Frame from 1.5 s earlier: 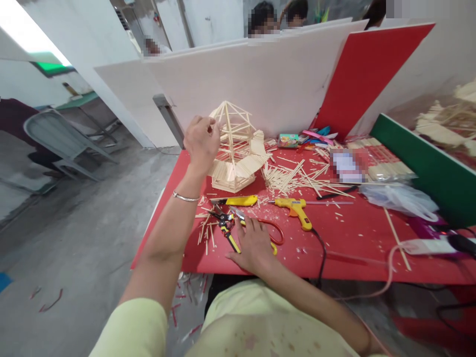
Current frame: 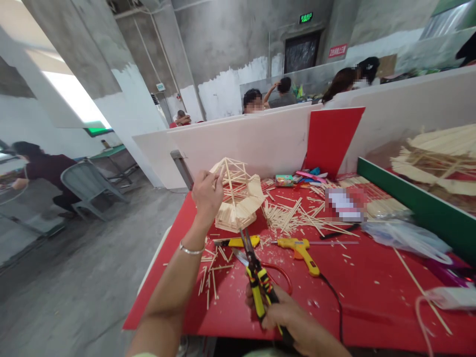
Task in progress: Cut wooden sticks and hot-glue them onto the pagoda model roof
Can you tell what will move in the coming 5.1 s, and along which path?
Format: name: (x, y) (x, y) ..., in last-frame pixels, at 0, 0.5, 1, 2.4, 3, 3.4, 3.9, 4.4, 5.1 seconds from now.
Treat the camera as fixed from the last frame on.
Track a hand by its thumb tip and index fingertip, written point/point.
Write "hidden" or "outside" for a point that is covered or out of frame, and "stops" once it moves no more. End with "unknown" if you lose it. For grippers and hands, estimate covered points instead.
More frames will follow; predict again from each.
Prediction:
black and yellow cutting pliers: (256, 273) (252, 245) (246, 241) (239, 245) (237, 249) (242, 253) (223, 278) (225, 273) (225, 273)
wooden stick pagoda model: (236, 196) (236, 196) (236, 196) (236, 196) (236, 196) (236, 196) (236, 196) (228, 191) (231, 190)
short wooden stick: (221, 171) (231, 218) (231, 222) (225, 229) (226, 230) (230, 230) (217, 197) (223, 188) (222, 194)
left hand: (221, 179)/(222, 182) (231, 225)/(233, 217) (233, 228)/(237, 222) (228, 234)/(232, 232) (228, 238)/(232, 230) (230, 238)/(233, 229) (218, 200)/(219, 203) (223, 192)/(224, 193) (222, 203)/(222, 202)
right hand: (267, 319)/(251, 290) (255, 269)/(252, 231) (252, 265)/(251, 230) (243, 272)/(246, 235) (238, 279)/(238, 244) (239, 271)/(240, 260) (223, 282)/(230, 263) (223, 177)/(226, 189) (311, 268)/(313, 262)

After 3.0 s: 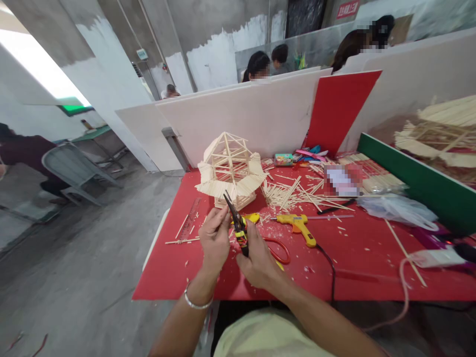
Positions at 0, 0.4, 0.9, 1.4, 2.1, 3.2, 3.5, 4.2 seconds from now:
yellow hot glue gun: (297, 223) (297, 223) (297, 223) (297, 223) (297, 223) (248, 123) stops
black and yellow cutting pliers: (239, 226) (243, 229) (225, 253) (226, 249) stops
short wooden stick: (228, 207) (233, 208) (217, 174) (223, 165) (222, 172) (218, 160) stops
left hand: (231, 215)/(235, 207) (233, 215)/(236, 206) (219, 178)/(219, 181) (224, 169)/(224, 171) (223, 181)/(222, 180) (218, 168)/(219, 170) stops
right hand: (241, 253)/(240, 221) (242, 246)/(242, 235) (226, 256)/(232, 239) (224, 152)/(227, 166) (308, 240)/(310, 235) (252, 136)/(260, 122) stops

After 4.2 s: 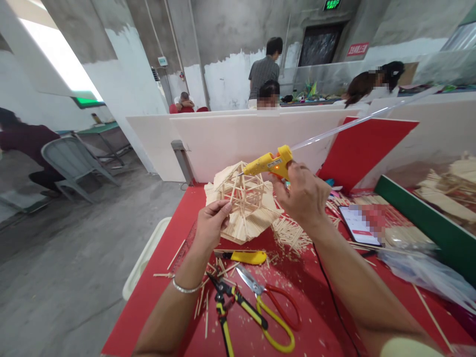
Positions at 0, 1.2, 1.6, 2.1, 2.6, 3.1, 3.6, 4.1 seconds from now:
yellow hot glue gun: (272, 163) (291, 158) (288, 160) (277, 157) (270, 159) (272, 156) stops
short wooden stick: (233, 192) (232, 179) (234, 179) (233, 179) (232, 185) (234, 181) stops
left hand: (232, 205)/(231, 204) (231, 190)/(230, 188) (233, 193)/(233, 189) (233, 194)/(229, 189) (228, 194)/(229, 200) stops
right hand: (275, 177)/(286, 162) (286, 172)/(303, 159) (284, 175)/(299, 161) (274, 173)/(289, 159) (272, 174)/(283, 160) (272, 170)/(285, 159) (270, 171)/(283, 160) (274, 170)/(287, 158)

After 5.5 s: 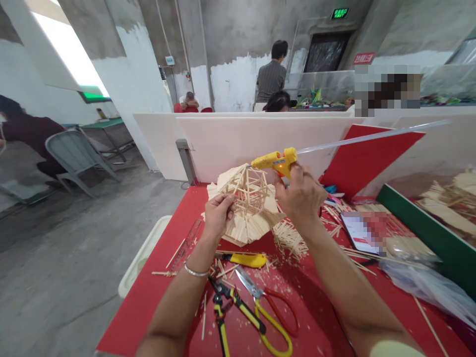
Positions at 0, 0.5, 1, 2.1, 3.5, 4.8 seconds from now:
yellow hot glue gun: (279, 161) (269, 178) (265, 180) (267, 180) (272, 173) (279, 162)
right hand: (277, 175)/(290, 166) (274, 189)/(282, 180) (272, 192)/(277, 181) (274, 192)/(279, 184) (273, 186)/(284, 174) (276, 176)/(289, 166)

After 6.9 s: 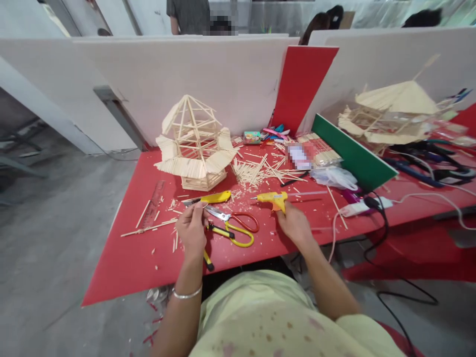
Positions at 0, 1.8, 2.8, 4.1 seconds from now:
yellow utility knife: (213, 198) (213, 198) (213, 198) (203, 200)
short wooden stick: (200, 202) (168, 197) (210, 195) (190, 212)
left hand: (202, 204)/(207, 206) (169, 204)/(165, 209) (213, 202)/(212, 203) (194, 221)/(197, 219)
right hand: (282, 210)/(284, 208) (290, 205)/(293, 206) (288, 210)/(293, 208) (213, 199)/(210, 194)

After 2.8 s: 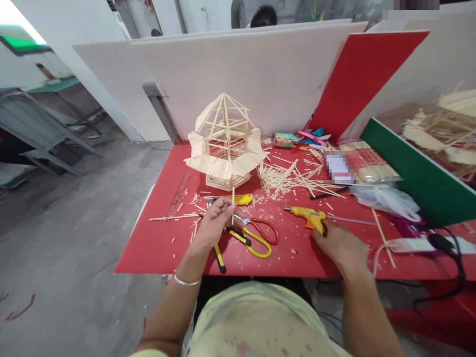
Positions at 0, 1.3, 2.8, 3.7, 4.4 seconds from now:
yellow utility knife: (241, 199) (224, 200) (245, 234) (241, 237) (237, 237)
short wooden stick: (234, 198) (211, 211) (227, 229) (221, 233) (218, 235)
left hand: (235, 206)/(234, 206) (214, 222)/(217, 219) (230, 230)/(233, 240) (224, 232)/(227, 237) (219, 235)/(223, 238)
right hand: (317, 228)/(324, 226) (235, 201)/(232, 195) (249, 240)/(252, 229) (241, 241)/(244, 235) (237, 244)/(243, 232)

